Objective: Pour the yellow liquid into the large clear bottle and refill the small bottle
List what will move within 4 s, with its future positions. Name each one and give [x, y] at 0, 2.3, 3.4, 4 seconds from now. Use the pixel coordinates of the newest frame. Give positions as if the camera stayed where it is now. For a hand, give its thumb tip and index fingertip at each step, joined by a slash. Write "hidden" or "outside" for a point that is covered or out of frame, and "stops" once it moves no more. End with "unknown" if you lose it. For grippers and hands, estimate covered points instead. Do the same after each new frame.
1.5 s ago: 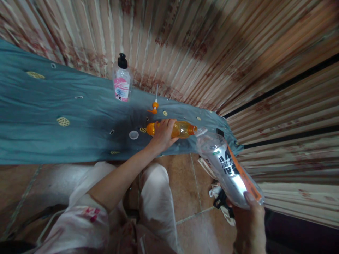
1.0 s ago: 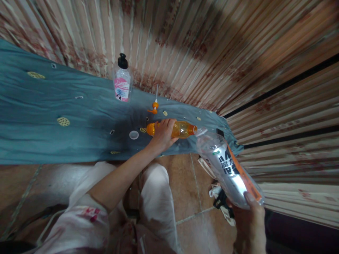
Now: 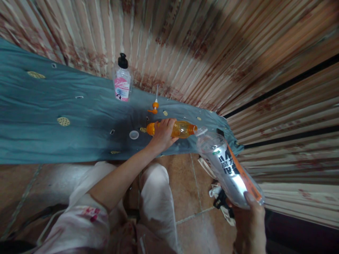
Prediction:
orange soap bottle: [172, 129] [163, 116] [159, 115] [159, 114]
large clear plastic bottle: [229, 167] [184, 136] [176, 133] [176, 133]
left hand: [176, 138]/[177, 122] [167, 127]/[161, 110] [163, 124]/[155, 107] [164, 125]/[156, 105]
right hand: [242, 190]/[237, 172] [194, 154]/[188, 144] [182, 149]/[170, 143] [181, 148]/[170, 143]

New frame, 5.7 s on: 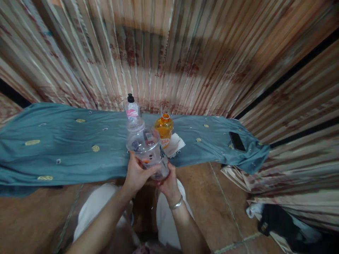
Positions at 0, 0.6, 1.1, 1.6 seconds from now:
large clear plastic bottle: [147, 150] [113, 130] [117, 128] [117, 129]
left hand: [159, 164]/[146, 148] [130, 138]/[113, 133] [129, 135]/[115, 127] [131, 136]/[117, 126]

